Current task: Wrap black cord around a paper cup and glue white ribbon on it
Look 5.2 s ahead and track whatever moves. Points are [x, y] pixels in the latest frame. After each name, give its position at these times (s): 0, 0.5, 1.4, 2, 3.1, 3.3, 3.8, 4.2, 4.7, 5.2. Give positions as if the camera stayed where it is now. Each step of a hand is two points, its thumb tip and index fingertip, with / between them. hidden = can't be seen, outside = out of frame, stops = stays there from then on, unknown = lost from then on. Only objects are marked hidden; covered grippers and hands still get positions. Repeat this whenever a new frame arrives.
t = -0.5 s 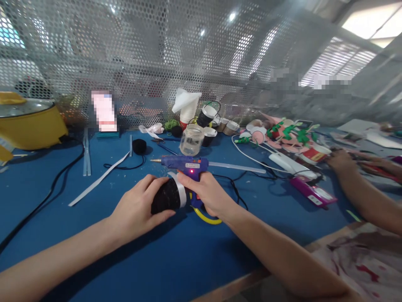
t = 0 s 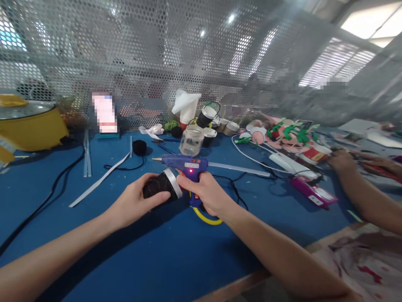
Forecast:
paper cup wrapped in black cord: [161, 187] [161, 193] [162, 189] [162, 193] [155, 189] [154, 188] [149, 178] [148, 176] [149, 178] [152, 180]
blue hot glue gun: [186, 165] [186, 168] [193, 160] [191, 163] [186, 169] [184, 171] [210, 167] [214, 172] [213, 170] [212, 169]
short white ribbon: [174, 182] [175, 184] [176, 183] [176, 188] [164, 189] [164, 187] [163, 185] [162, 184] [163, 187] [166, 190]
left hand: [170, 193]/[163, 179] [169, 187]/[166, 183] [163, 199]/[167, 174] [170, 200]/[168, 180] [166, 183]/[162, 179] [167, 186]/[161, 178] [158, 187]/[156, 162] [157, 186]/[154, 162] [158, 190]/[156, 164] [159, 192]/[158, 165]
right hand: [177, 177]/[172, 171] [175, 182]/[171, 171] [184, 168]/[180, 168] [181, 173]/[173, 169] [178, 182]/[166, 181] [177, 181]/[168, 183] [199, 181]/[202, 188] [200, 185]/[215, 197] [200, 185]/[217, 196] [199, 182]/[210, 191]

